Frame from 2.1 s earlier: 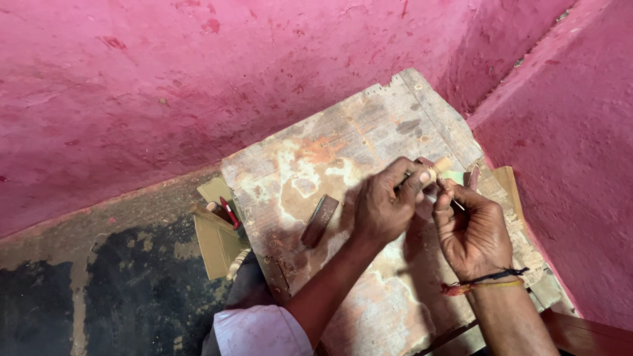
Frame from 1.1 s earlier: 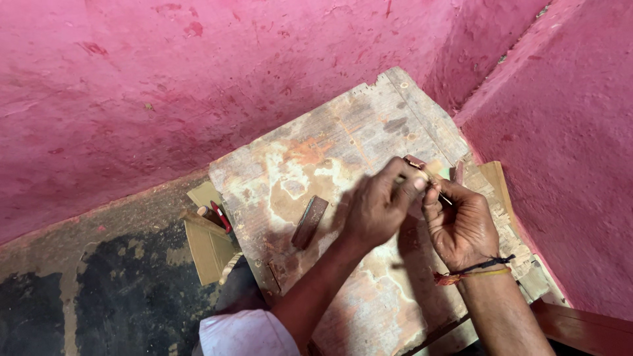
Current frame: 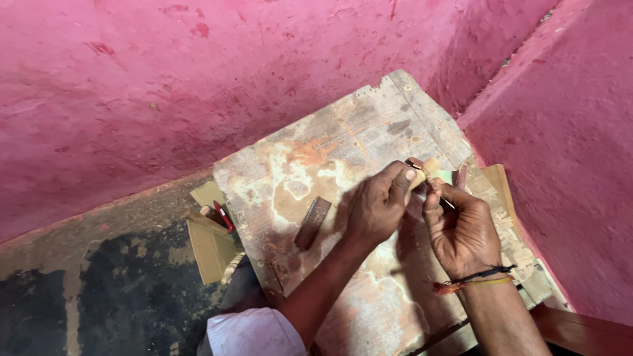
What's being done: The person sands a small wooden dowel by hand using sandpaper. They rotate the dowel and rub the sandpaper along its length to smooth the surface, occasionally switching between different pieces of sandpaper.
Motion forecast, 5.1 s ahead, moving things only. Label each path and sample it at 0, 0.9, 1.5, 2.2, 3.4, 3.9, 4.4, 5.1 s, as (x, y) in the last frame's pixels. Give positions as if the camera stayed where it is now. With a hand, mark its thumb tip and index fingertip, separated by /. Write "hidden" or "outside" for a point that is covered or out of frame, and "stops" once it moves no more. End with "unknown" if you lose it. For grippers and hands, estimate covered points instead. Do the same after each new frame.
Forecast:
light wooden dowel with knob end: (416, 179) (420, 187) (408, 183) (413, 189) (393, 189) (382, 186) (382, 197) (395, 163)
green-backed sandpaper piece: (447, 179) (446, 179) (435, 178) (442, 180) (456, 176) (454, 163) (436, 169) (445, 169)
left hand: (413, 171)/(413, 188) (417, 176)/(419, 185) (404, 166)/(411, 185) (406, 168)/(402, 181) (391, 151)/(417, 161) (395, 158)/(399, 158) (404, 172)/(405, 169) (390, 179)/(407, 160)
right hand: (444, 184)/(438, 183) (440, 184)/(435, 184) (438, 186)/(433, 183) (437, 183)/(432, 184) (456, 179)/(449, 177) (451, 174)/(447, 171) (433, 178)/(430, 172) (437, 174)/(435, 175)

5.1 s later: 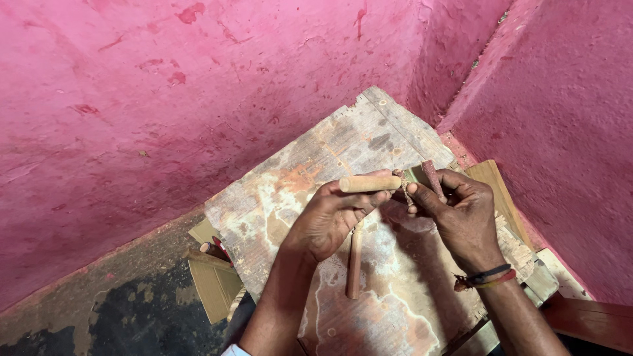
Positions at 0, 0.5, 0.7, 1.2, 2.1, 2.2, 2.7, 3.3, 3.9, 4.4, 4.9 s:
light wooden dowel with knob end: (370, 183) (347, 173) (349, 171) (369, 172) (350, 170) (349, 170) (345, 173) (357, 175) (357, 177) (361, 186) (357, 180)
green-backed sandpaper piece: (419, 181) (426, 173) (406, 182) (402, 184) (442, 170) (440, 170) (424, 168) (392, 180) (388, 187) (390, 205) (383, 210)
left hand: (367, 200)/(382, 177) (370, 181)/(368, 174) (377, 183)/(374, 173) (389, 190)/(379, 189) (366, 182)/(363, 164) (366, 181)/(366, 165) (360, 182)/(357, 173) (377, 190)/(357, 182) (371, 198)/(372, 183) (372, 202)/(363, 183) (374, 187)/(365, 186)
right hand: (412, 188)/(411, 188) (417, 182)/(418, 183) (405, 187)/(404, 191) (402, 194)/(399, 191) (446, 176)/(438, 176) (442, 177)/(433, 177) (424, 178)/(419, 170) (399, 188)/(393, 177) (390, 203)/(386, 191) (381, 204)/(381, 185) (392, 198)/(385, 188)

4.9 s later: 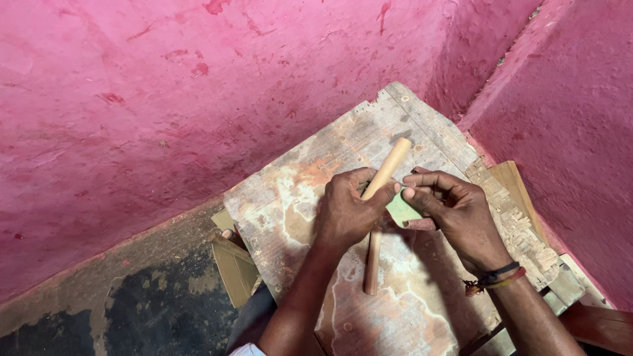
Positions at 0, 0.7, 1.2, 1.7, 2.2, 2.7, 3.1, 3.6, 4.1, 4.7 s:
light wooden dowel with knob end: (382, 177) (386, 178) (379, 170) (378, 170) (385, 181) (367, 169) (372, 180) (381, 187) (381, 184) (368, 180)
green-backed sandpaper piece: (407, 210) (417, 199) (417, 202) (415, 206) (425, 194) (405, 192) (407, 203) (402, 217) (402, 206) (401, 197)
left hand: (400, 186)/(389, 184) (392, 193)/(393, 187) (406, 194)/(402, 184) (404, 185)/(401, 174) (412, 192)/(414, 189) (390, 175)/(388, 182) (406, 198)/(395, 188) (400, 216)/(397, 207) (402, 203)/(394, 198) (388, 195)/(390, 188)
right hand: (416, 198)/(410, 187) (419, 196)/(413, 187) (418, 200)/(418, 186) (413, 195)/(404, 186) (418, 193)/(412, 184) (421, 197)/(416, 187) (424, 199)/(414, 181) (414, 217)/(412, 210) (422, 205)/(427, 200) (425, 204)/(417, 208)

